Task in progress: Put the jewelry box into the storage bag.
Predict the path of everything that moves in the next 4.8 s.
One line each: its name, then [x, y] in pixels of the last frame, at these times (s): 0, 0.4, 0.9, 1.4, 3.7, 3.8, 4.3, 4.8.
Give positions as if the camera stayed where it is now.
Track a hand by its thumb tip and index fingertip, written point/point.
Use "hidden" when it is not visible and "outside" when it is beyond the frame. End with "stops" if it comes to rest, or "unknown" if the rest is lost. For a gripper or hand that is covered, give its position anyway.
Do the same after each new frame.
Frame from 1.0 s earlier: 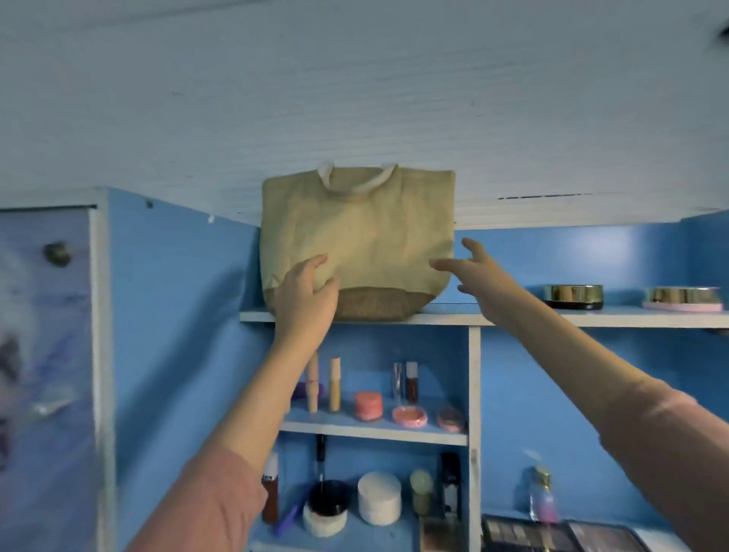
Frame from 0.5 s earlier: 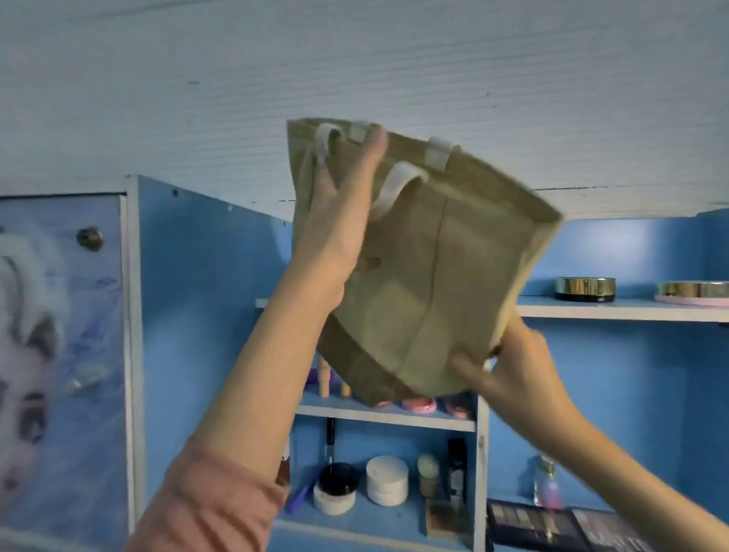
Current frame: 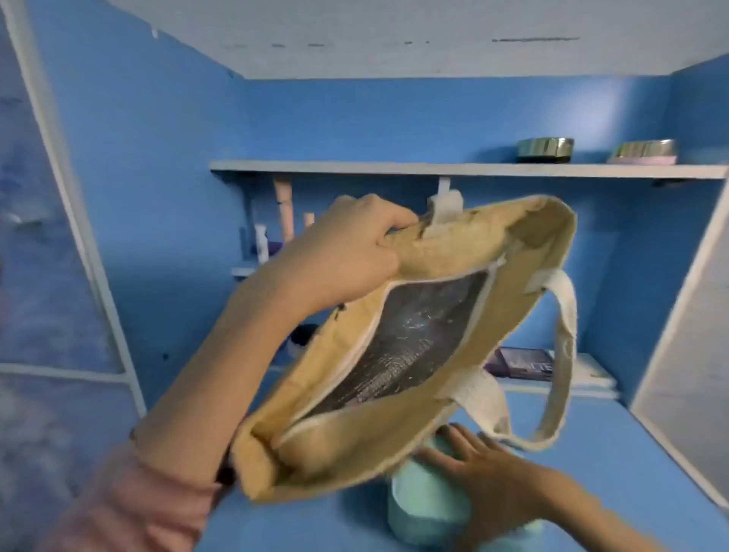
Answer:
tan canvas tote bag: [410, 347] [427, 361] [427, 402] [435, 412] [390, 374] [395, 364] [439, 386] [419, 381]
mint green jewelry box: [444, 501] [556, 496] [640, 498] [640, 498] [511, 380] [456, 387] [392, 397] [399, 403]
left hand: [373, 251]/[388, 259] [413, 265]/[445, 275] [427, 316]/[466, 318] [395, 260]/[455, 245] [457, 260]/[434, 280] [462, 261]/[438, 287] [472, 273]/[441, 297] [451, 263]/[422, 281]
right hand: [450, 534]/[403, 435] [512, 505]/[508, 410] [521, 338]/[510, 343] [396, 511]/[383, 484] [505, 317]/[489, 329] [471, 337]/[464, 337] [394, 358]/[436, 356] [476, 309]/[470, 311]

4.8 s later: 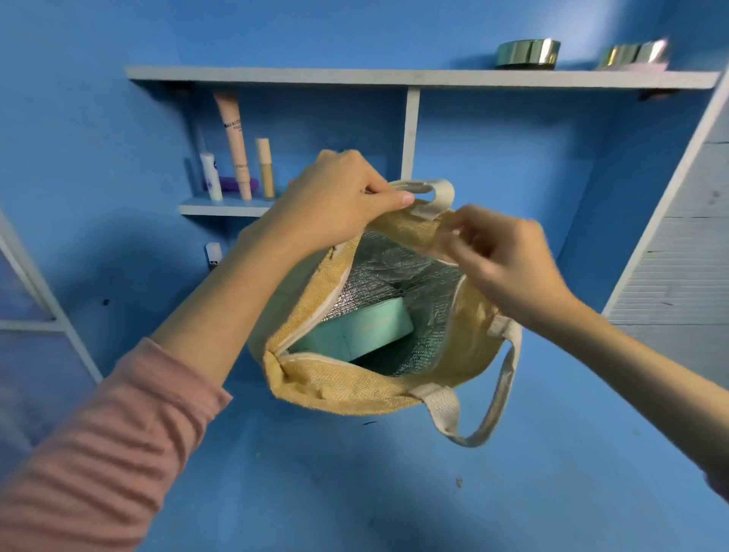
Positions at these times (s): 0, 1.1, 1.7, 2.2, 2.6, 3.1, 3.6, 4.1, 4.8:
tan canvas tote bag: [382, 313] [405, 310] [410, 313] [405, 310] [406, 315] [427, 311] [438, 313] [603, 351] [624, 358]
left hand: [416, 183]/[385, 207] [533, 250]/[517, 250] [520, 247]/[518, 255] [541, 271]/[540, 290] [495, 240]/[520, 255] [352, 238]/[349, 229] [309, 208]/[318, 205] [515, 366]/[485, 311] [551, 405]/[532, 394]
right hand: [443, 235]/[437, 237] [563, 252]/[562, 276] [562, 258]/[554, 274] [559, 261]/[559, 276] [565, 257]/[556, 275] [627, 248]/[601, 269] [566, 258]/[551, 255] outside outside

